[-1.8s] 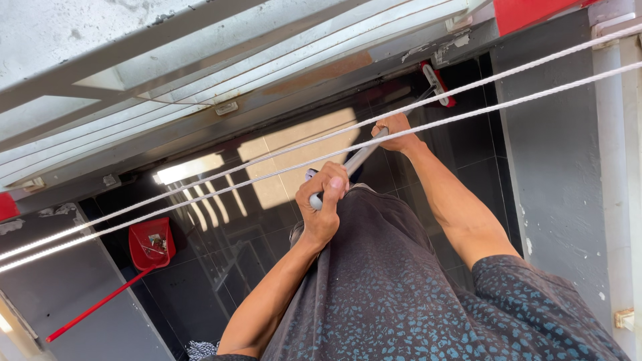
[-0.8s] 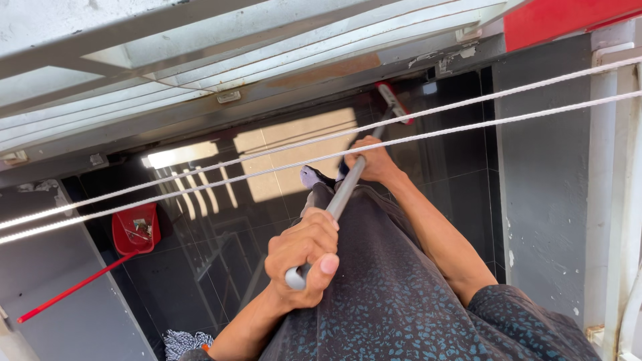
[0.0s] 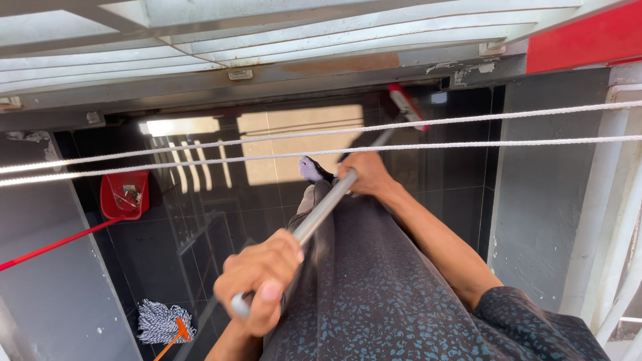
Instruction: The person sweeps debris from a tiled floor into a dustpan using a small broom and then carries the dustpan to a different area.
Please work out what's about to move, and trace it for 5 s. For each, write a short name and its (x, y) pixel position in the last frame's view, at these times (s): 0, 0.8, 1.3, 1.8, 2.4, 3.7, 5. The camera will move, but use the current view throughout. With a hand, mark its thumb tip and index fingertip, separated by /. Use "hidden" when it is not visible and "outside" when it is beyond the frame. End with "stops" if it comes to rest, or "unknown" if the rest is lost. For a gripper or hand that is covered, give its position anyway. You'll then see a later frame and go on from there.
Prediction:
red broom with grey handle: (347, 180) (335, 185) (375, 185) (299, 197) (318, 199) (257, 227) (246, 253)
left hand: (277, 280)/(274, 291) (341, 290)/(320, 300) (339, 270)/(326, 280) (299, 333)/(284, 326) (270, 280)/(260, 291) outside outside
right hand: (340, 175)/(352, 176) (326, 177)/(335, 177) (366, 171)/(383, 176) (301, 179)/(314, 178) (326, 175)/(340, 182) (267, 187)/(282, 194) (246, 214)/(258, 217)

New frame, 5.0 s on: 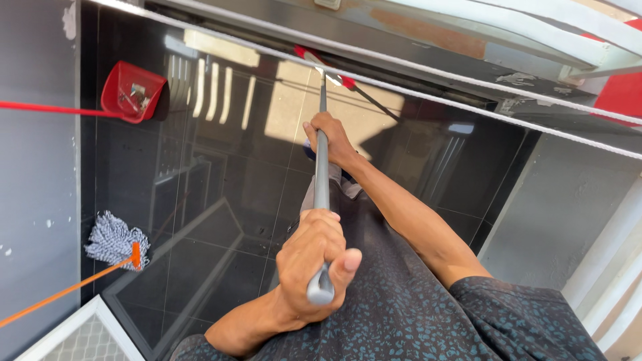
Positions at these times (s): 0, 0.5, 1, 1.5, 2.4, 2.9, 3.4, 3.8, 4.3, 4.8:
red broom with grey handle: (322, 148) (360, 205) (319, 196) (200, 192) (230, 192) (270, 180) (266, 141) (185, 126) (215, 139) (128, 118)
left hand: (354, 249)/(338, 261) (319, 221)/(319, 233) (284, 217)/(275, 233) outside (193, 311)/(170, 320) (184, 221)/(176, 232) (204, 207)/(198, 199) (124, 207)/(110, 202) (86, 147)/(101, 174) outside
right hand: (304, 128)/(314, 137) (363, 199)/(372, 200) (329, 177)/(333, 184) (235, 160)/(246, 171) (252, 165)/(256, 171) (301, 157)/(312, 166) (294, 120)/(297, 121) (216, 105)/(224, 110) (251, 127)/(265, 135) (176, 104)/(192, 111)

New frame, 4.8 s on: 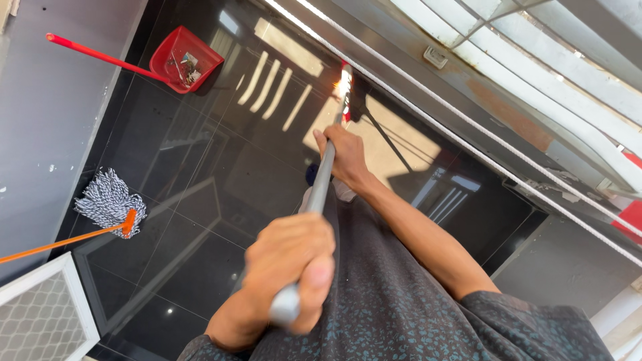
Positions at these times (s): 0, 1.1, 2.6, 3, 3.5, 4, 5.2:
red broom with grey handle: (327, 160) (248, 100) (201, 86) (238, 86) (176, 46) (222, 56) (198, 28)
left hand: (325, 257)/(324, 261) (186, 140)/(176, 170) (4, 45)/(30, 89) (128, 33)/(139, 74) outside (82, 19)/(102, 45) (110, 5)/(83, 38)
right hand: (317, 132)/(327, 141) (265, 83)/(279, 101) (234, 103)/(258, 114) (261, 105)/(275, 111) (221, 71)/(243, 84) (257, 73)/(264, 75) (236, 51)/(241, 50)

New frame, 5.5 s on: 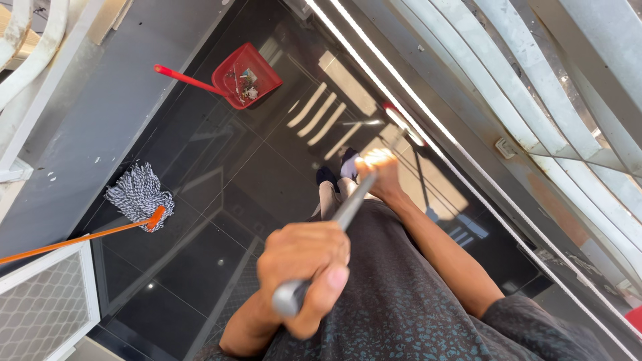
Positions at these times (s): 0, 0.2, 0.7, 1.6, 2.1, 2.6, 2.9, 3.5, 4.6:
red broom with grey handle: (365, 187) (381, 188) (353, 157) (295, 135) (228, 105) (233, 78) (188, 65) (186, 15) (170, 32)
left hand: (336, 272)/(320, 288) (365, 224)/(341, 239) (365, 251)/(330, 260) (237, 130)/(235, 163) (68, 69)/(75, 102) (132, 46)/(122, 79) outside outside outside/(31, 25)
right hand: (359, 164)/(371, 172) (378, 169)/(388, 181) (340, 135)/(353, 141) (311, 135)/(316, 142) (280, 109)/(284, 118) (270, 81)/(277, 95) (244, 90)/(253, 103) (229, 19)/(241, 43) (222, 31)/(233, 46)

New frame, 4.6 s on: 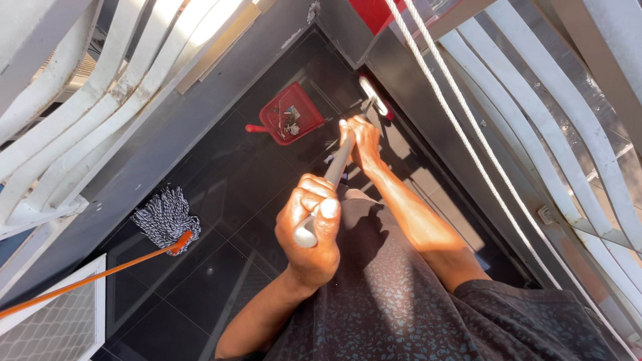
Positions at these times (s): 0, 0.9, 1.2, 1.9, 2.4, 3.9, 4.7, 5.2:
red broom with grey handle: (344, 152) (345, 191) (375, 183) (329, 131) (318, 145) (223, 141) (203, 158) (228, 189)
left hand: (335, 198)/(332, 210) (288, 275)/(298, 295) (372, 137)/(363, 163) (360, 171)/(340, 197) (263, 157)/(274, 188) (89, 215)/(126, 231) (144, 284)/(145, 271) outside/(111, 354)
right hand: (343, 121)/(350, 134) (339, 177)/(353, 184) (372, 190)/(379, 192) (321, 110)/(335, 125) (324, 130)/(333, 135) (255, 125)/(263, 123) (238, 137)/(243, 131) (264, 157)/(274, 166)

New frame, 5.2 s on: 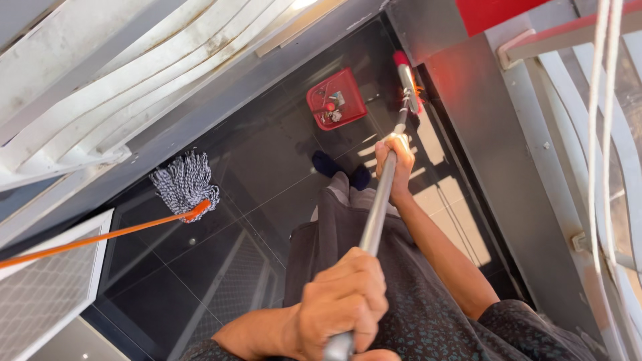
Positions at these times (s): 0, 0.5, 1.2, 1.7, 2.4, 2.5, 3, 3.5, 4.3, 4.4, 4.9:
red broom with grey handle: (388, 170) (415, 187) (384, 159) (360, 172) (369, 173) (381, 167) (395, 171) (384, 175) (400, 174) (398, 174) (395, 176)
red long-handled dustpan: (335, 100) (335, 100) (335, 100) (335, 100) (335, 100) (335, 100) (334, 96) (335, 96) (327, 103) (320, 106) (294, 120)
left hand: (395, 349)/(357, 330) (440, 194)/(426, 211) (356, 219)/(360, 238) (363, 285)/(349, 290) (422, 298)/(391, 296) (442, 319)/(405, 293) (319, 108)/(319, 118) (325, 101)/(324, 99) (300, 122)/(299, 118) (289, 127)/(288, 122) (254, 138)/(253, 135)
right hand: (375, 141)/(384, 152) (392, 177)/(397, 182) (368, 140)/(382, 145) (339, 149)/(351, 154) (346, 141)/(355, 147) (358, 137)/(365, 141) (396, 144)/(400, 152) (381, 146)/(384, 150) (393, 149)/(399, 161) (390, 148)/(397, 160) (386, 148)/(392, 160)

